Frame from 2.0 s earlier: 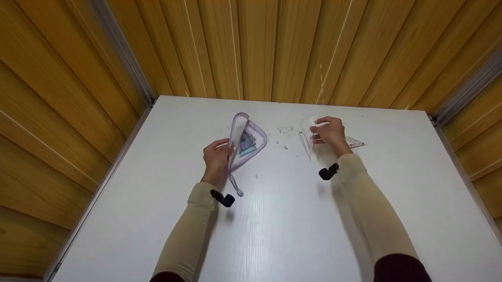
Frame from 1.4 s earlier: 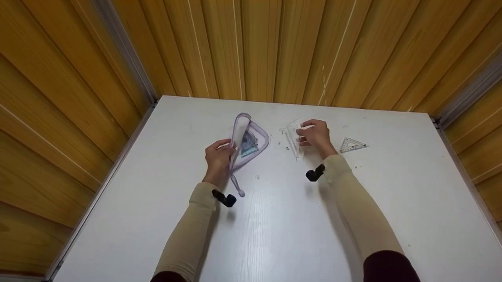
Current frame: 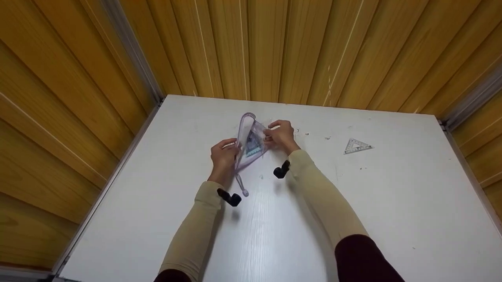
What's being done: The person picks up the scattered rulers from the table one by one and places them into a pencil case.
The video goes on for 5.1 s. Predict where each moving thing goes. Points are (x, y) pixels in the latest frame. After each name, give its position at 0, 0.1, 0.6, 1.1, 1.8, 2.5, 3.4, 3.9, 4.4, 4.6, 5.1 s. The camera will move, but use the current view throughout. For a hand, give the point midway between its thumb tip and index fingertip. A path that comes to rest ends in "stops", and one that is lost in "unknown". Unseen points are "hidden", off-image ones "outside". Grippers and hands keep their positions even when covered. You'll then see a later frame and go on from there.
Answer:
long clear triangle ruler: (260, 137) (259, 137) (253, 139) (251, 140) (251, 140) (252, 141) (254, 141) hidden hidden hidden hidden
right hand: (271, 132) (270, 132) (263, 135) (259, 136) (260, 137) (260, 137) (261, 133) (270, 129) (284, 127) (291, 126) (312, 125)

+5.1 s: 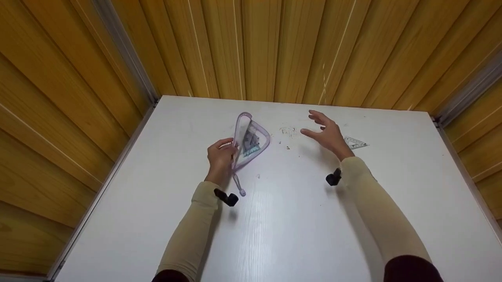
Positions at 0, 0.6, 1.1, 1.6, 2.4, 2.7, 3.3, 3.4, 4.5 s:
right hand: (309, 123) (328, 127) (347, 133) (355, 139) (358, 145) (359, 145) (361, 145) (363, 145) (370, 144)

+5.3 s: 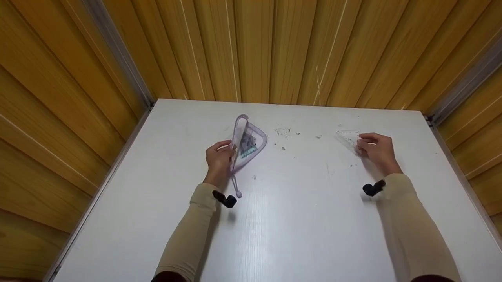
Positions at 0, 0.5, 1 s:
small clear triangle ruler: (350, 139) (341, 135) (332, 134)
right hand: (362, 142) (354, 138) (344, 137)

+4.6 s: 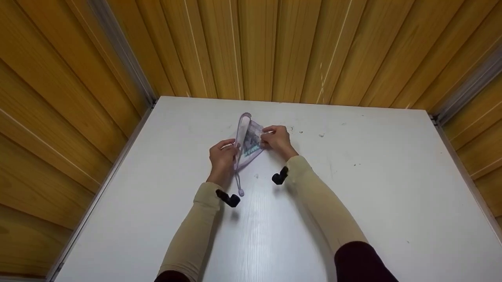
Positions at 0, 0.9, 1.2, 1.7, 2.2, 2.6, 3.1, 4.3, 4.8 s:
right hand: (266, 136) (261, 141) (261, 142) (261, 142) (261, 141) (264, 140) (266, 137) (292, 123) (306, 125)

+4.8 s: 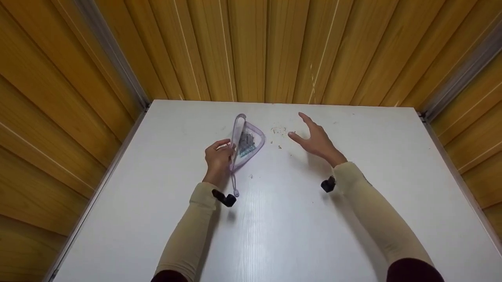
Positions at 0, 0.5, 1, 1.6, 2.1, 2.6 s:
right hand: (298, 126) (313, 137) (329, 139) (335, 138) (337, 141) (338, 141)

